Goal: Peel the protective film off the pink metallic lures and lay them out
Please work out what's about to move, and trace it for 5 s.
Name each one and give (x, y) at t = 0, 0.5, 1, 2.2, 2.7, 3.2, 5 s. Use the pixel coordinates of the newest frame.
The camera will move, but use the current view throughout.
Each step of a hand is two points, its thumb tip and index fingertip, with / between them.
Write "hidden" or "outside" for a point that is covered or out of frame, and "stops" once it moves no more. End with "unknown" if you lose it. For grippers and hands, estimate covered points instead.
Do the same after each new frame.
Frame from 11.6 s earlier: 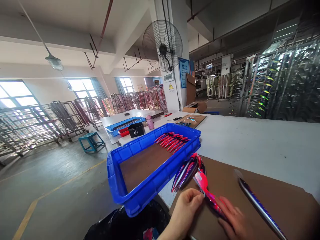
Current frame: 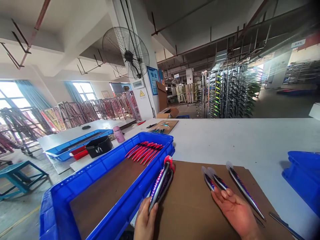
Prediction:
pink and purple metallic lure: hidden (216, 192) (219, 199) stops
pink and purple metallic lure: (159, 185) (177, 196) (198, 210) (190, 222) (193, 223) stops
pink and blue protective film: (168, 161) (176, 171) (186, 184) (172, 203) (178, 218) (183, 193) (170, 217)

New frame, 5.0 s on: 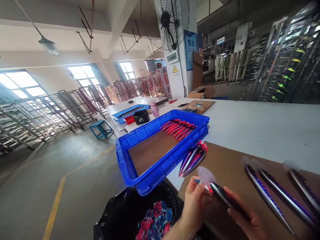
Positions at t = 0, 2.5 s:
pink and purple metallic lure: (229, 202) (262, 197)
left hand: (205, 182)/(205, 183) (212, 194)/(220, 176)

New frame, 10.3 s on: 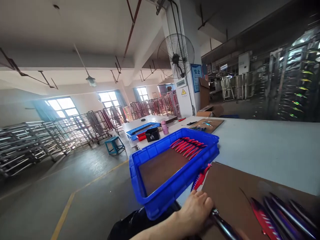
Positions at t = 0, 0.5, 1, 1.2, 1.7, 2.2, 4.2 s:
pink and purple metallic lure: (226, 227) (237, 229) (251, 222) (241, 228) (237, 228) (231, 231) (259, 221)
pink and blue protective film: hidden (216, 204) (238, 183) (221, 187) (213, 190) (205, 195) outside
left hand: (215, 217)/(209, 210) (215, 207)/(212, 214) (217, 212)/(219, 203) (220, 209)/(222, 202) (220, 208)/(218, 214) (206, 208)/(214, 203) (198, 222)/(204, 226)

